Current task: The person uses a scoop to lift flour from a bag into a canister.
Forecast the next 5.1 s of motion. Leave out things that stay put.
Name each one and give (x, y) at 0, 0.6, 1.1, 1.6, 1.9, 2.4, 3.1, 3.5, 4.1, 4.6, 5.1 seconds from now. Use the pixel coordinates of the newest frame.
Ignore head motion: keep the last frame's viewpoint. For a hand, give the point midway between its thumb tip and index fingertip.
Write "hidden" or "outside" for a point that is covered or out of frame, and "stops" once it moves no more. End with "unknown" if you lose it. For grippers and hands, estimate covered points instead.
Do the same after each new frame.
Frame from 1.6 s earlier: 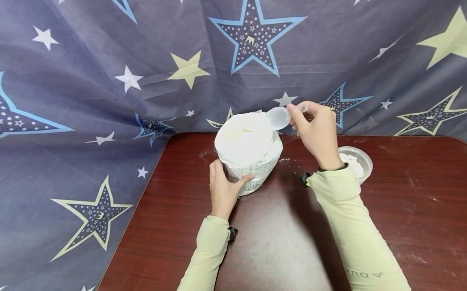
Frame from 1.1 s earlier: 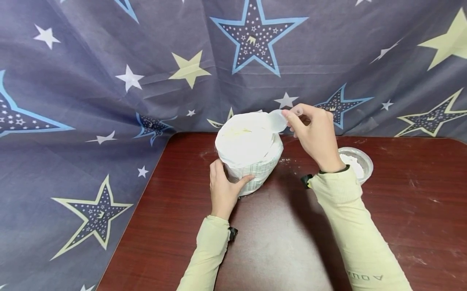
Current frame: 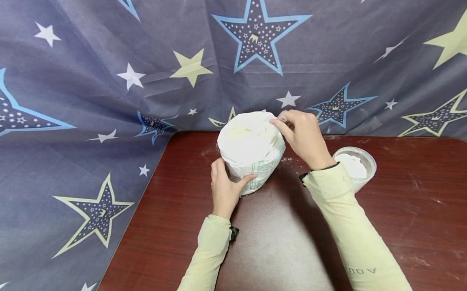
translucent plastic scoop: (269, 129) (266, 134) (262, 136) (262, 135) (262, 134) (262, 133) (267, 133) (273, 132) (292, 131) (321, 133) (346, 137)
right hand: (269, 125) (266, 128) (262, 134) (257, 138) (260, 136) (262, 130) (272, 128) (278, 125) (301, 124) (331, 128) (358, 132)

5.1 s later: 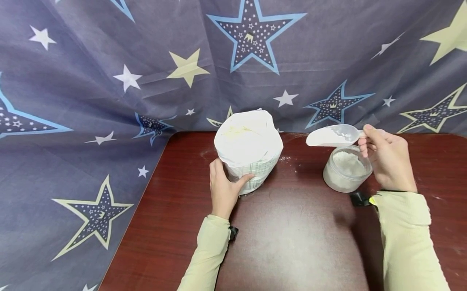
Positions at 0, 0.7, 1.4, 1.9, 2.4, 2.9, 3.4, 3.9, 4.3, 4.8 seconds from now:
translucent plastic scoop: (343, 135) (370, 145) (376, 152) (374, 152) (378, 150) (382, 147) (382, 144) (382, 139) (361, 132) (327, 122)
right hand: (355, 130) (381, 139) (381, 144) (379, 144) (385, 143) (387, 139) (389, 134) (390, 131) (371, 126) (336, 115)

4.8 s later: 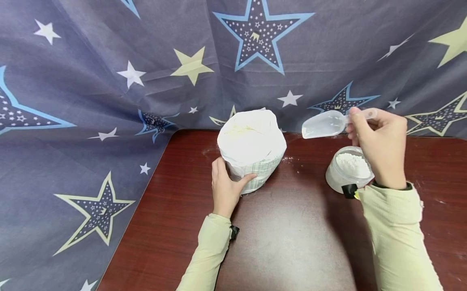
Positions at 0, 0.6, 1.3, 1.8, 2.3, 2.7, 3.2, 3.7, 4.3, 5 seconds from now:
translucent plastic scoop: (332, 123) (284, 123) (267, 133) (257, 138) (259, 136) (261, 135) (263, 134) (269, 133) (291, 131) (340, 132)
right hand: (342, 116) (291, 116) (266, 131) (255, 137) (250, 137) (255, 136) (264, 130) (274, 127) (301, 124) (353, 128)

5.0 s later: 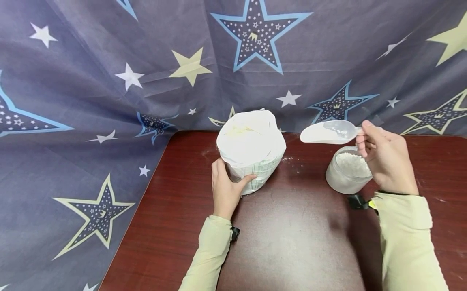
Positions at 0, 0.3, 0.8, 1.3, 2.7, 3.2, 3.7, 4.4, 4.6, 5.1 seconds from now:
translucent plastic scoop: (339, 132) (355, 134) (374, 142) (383, 148) (378, 152) (381, 151) (390, 148) (379, 149) (367, 149) (337, 155)
right hand: (353, 127) (369, 131) (388, 138) (396, 145) (384, 146) (387, 145) (397, 141) (389, 147) (376, 149) (347, 153)

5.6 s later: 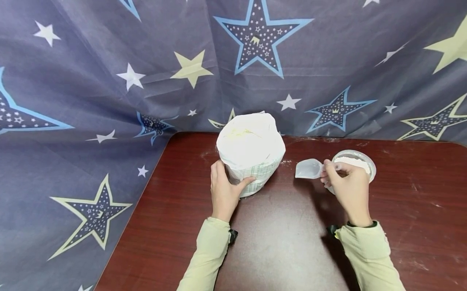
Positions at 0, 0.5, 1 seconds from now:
translucent plastic scoop: (314, 169) (305, 173) (302, 174)
right hand: (317, 167) (308, 169) (307, 176)

